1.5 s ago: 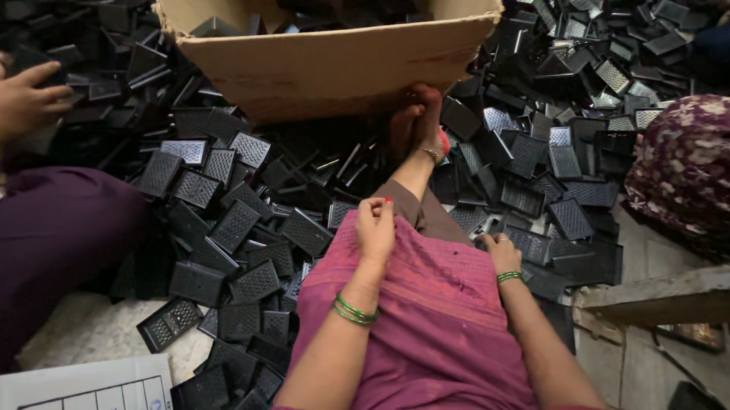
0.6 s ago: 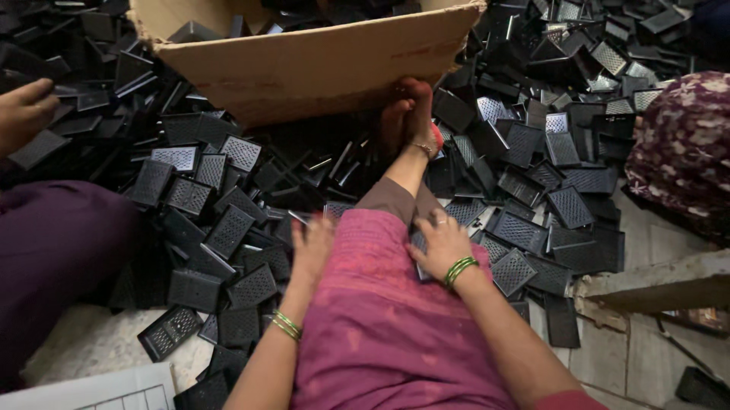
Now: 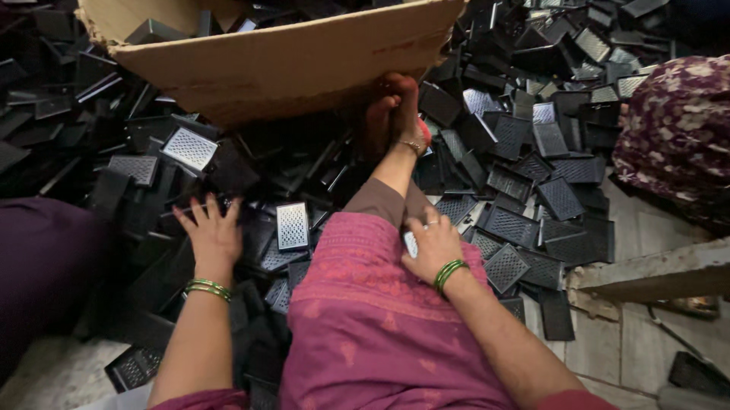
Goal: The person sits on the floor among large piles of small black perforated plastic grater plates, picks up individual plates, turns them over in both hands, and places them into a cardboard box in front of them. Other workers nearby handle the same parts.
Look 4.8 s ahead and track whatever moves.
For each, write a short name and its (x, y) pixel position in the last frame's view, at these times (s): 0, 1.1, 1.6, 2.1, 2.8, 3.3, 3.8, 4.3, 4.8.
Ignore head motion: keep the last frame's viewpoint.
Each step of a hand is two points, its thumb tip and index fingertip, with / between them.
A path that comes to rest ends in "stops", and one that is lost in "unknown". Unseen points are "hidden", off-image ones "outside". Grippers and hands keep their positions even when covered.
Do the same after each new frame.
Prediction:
black perforated grater plate: (412, 244) (427, 230) (432, 229) (427, 234) (420, 230) (439, 214) (418, 241) (418, 226) (419, 238)
black plastic grater tray: hidden hidden hidden hidden hidden (336, 177) (410, 244) (410, 228) (414, 239)
left hand: (243, 227)/(234, 197) (293, 149)/(274, 141) (313, 190)/(299, 182) (312, 189)/(274, 179) (331, 150)/(322, 136) (311, 180)/(322, 180) (387, 223)/(386, 223) (391, 214)/(405, 210) (391, 215)/(408, 210)
right hand: (407, 256)/(412, 219) (421, 239)/(426, 206) (428, 239)/(431, 209) (422, 244)/(426, 214) (415, 237)/(418, 207) (429, 221)/(442, 197) (422, 231)/(420, 205) (411, 228)/(419, 203) (414, 229)/(413, 207)

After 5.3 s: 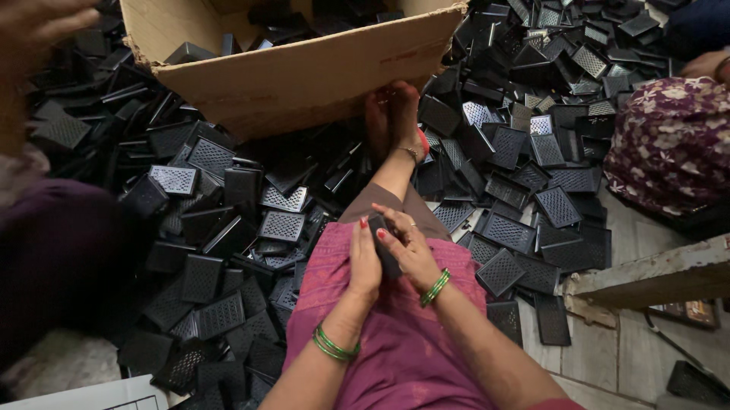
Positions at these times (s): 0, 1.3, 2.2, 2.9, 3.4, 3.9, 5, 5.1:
black perforated grater plate: (388, 245) (388, 241) (377, 219) (382, 99) hidden hidden hidden hidden
black plastic grater tray: (382, 246) (383, 243) (374, 220) (382, 99) hidden hidden hidden hidden
black plastic grater tray: hidden hidden hidden hidden hidden hidden (453, 240) (477, 233)
left hand: (362, 226)/(370, 216) (365, 216)/(388, 224) (362, 208)/(356, 205) (364, 211)/(361, 209) (379, 219)/(365, 216) (390, 224)/(377, 219) (366, 214)/(371, 207) (360, 215)/(371, 208)
right hand: (383, 234)/(381, 214) (393, 225)/(400, 204) (392, 225)/(393, 218) (401, 118)/(396, 118) (444, 208)/(473, 183) (472, 238)/(475, 224) (441, 213)/(450, 208) (467, 203)/(477, 202)

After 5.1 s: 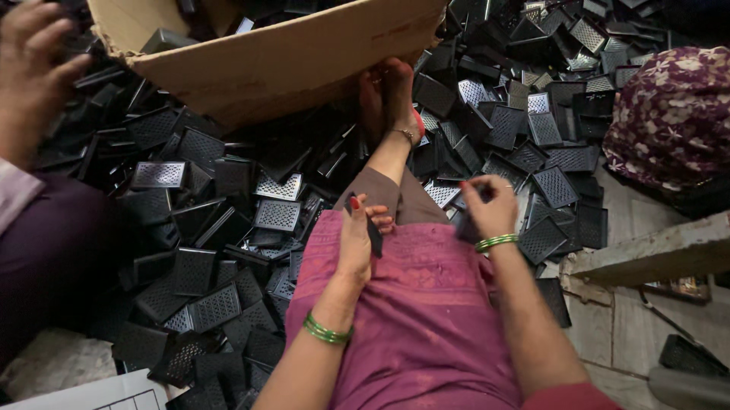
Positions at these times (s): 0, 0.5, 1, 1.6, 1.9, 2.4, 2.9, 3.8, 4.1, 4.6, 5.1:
black perforated grater plate: (366, 225) (361, 228) (367, 227) (368, 235) (364, 237) (365, 236) (374, 223) (384, 214) (389, 212) (389, 228) (381, 219)
black plastic grater tray: (472, 216) (515, 161) hidden hidden hidden hidden hidden hidden hidden hidden hidden
black plastic grater tray: (574, 158) (574, 158) (574, 158) (574, 158) (565, 154) (537, 158) (442, 179) (393, 209) (397, 209) (395, 227) (383, 219)
left hand: (355, 203)/(366, 195) (336, 200)/(366, 201) (350, 198)/(377, 203) (358, 206)/(379, 212) (355, 207)/(375, 215) (358, 206)/(377, 214) (373, 200)/(380, 195) (401, 208)/(390, 193) (410, 210)/(397, 197) (372, 193)/(382, 194) (378, 189)/(363, 202)
right hand: (462, 186)/(472, 186) (502, 147)/(519, 148) (479, 143)/(511, 122) (478, 172)/(489, 153) (543, 160)/(592, 129) (532, 175)/(554, 158) (437, 194)/(429, 179) (401, 221)/(399, 188) (412, 216)/(403, 188) (413, 209)/(390, 208) (394, 236)/(390, 219)

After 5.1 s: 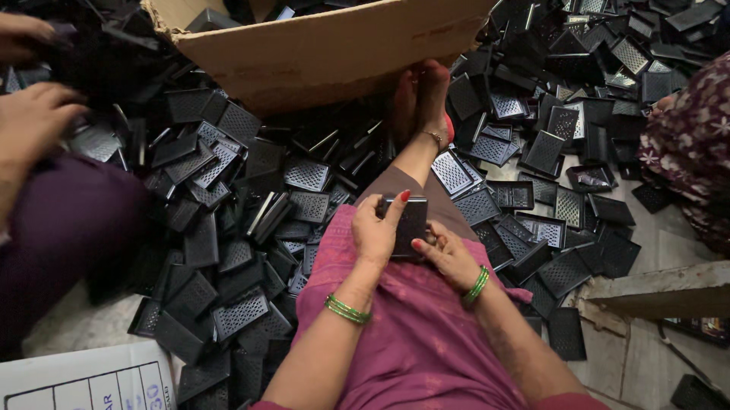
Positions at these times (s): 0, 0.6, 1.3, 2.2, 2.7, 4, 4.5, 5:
black perforated grater plate: (405, 225) (415, 242) (421, 262) hidden hidden hidden hidden hidden
black plastic grater tray: (407, 225) (417, 242) (423, 262) hidden hidden hidden hidden hidden
shiny perforated grater plate: (453, 174) (453, 174) (453, 174) (453, 174) (458, 178) (428, 211) (466, 226) (439, 225)
shiny perforated grater plate: hidden hidden hidden hidden hidden (404, 209) (408, 224) (413, 226)
left hand: (407, 195)/(389, 206) (402, 195)/(391, 218) (419, 207)/(405, 222) (411, 206)/(401, 213) (413, 210)/(403, 215) (401, 194)/(410, 192) (390, 186)/(414, 189) (376, 186)/(407, 190)
right hand: (416, 244)/(413, 226) (431, 260)/(430, 229) (433, 274)/(430, 246) (451, 163)/(496, 133) (444, 196)/(481, 170) (418, 244)/(425, 203) (474, 252)/(468, 196) (442, 253)/(430, 199)

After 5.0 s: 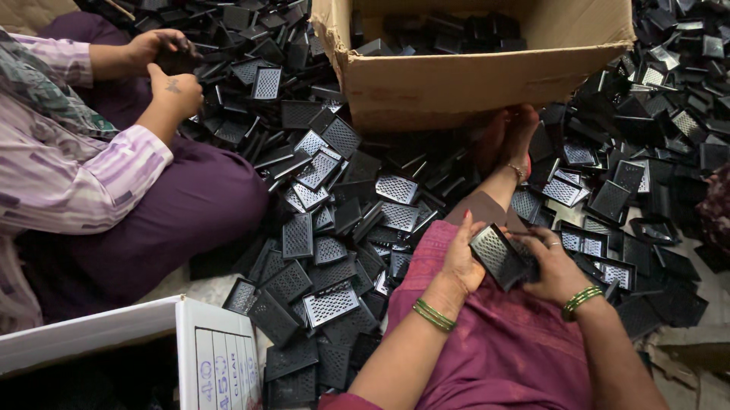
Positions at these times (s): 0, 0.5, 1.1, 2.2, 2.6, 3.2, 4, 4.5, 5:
shiny perforated grater plate: (525, 257) (506, 252) (503, 257) (508, 273) stops
shiny perforated grater plate: (497, 255) (476, 237) (468, 233) (512, 251) (512, 249) (512, 248) (511, 248) (513, 242) (523, 244)
left hand: (465, 212)/(492, 221) (467, 214)/(486, 216) (458, 212)/(478, 221) (443, 211)/(478, 225) (447, 212)/(480, 225) (445, 211)/(478, 222) (401, 201)/(370, 180) (437, 195)/(428, 175) (430, 201)/(422, 181)
right hand: (522, 285)/(517, 232) (491, 270)/(501, 213) (482, 268)/(488, 230) (496, 269)/(518, 237) (496, 266)/(517, 236) (497, 266)/(521, 234) (499, 267)/(523, 236) (500, 269)/(521, 236) (541, 195)/(569, 187)

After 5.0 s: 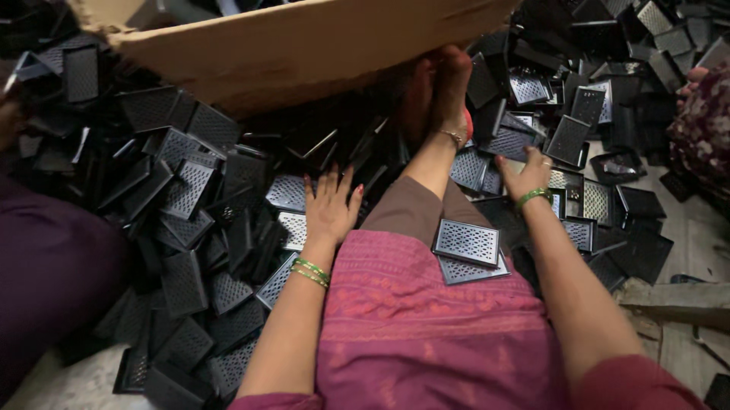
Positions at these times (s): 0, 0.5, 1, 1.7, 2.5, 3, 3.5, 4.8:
shiny perforated grater plate: (467, 241) (467, 241) (467, 241) (467, 241) (440, 228) (445, 237) (447, 235) (463, 248)
black plastic grater tray: hidden hidden (556, 179) (404, 250) hidden hidden hidden (428, 254)
left hand: (361, 190)/(348, 165) (353, 194)/(342, 169) (347, 197)/(337, 174) (376, 303)/(342, 258) outside outside outside (449, 270)/(421, 231)
right hand: (493, 152)/(524, 136) (551, 157)/(566, 154) (572, 179)/(571, 172) (442, 273)/(440, 276) (422, 256)/(442, 212) (426, 253)/(453, 215) (426, 249)/(453, 213) (483, 225)/(468, 201)

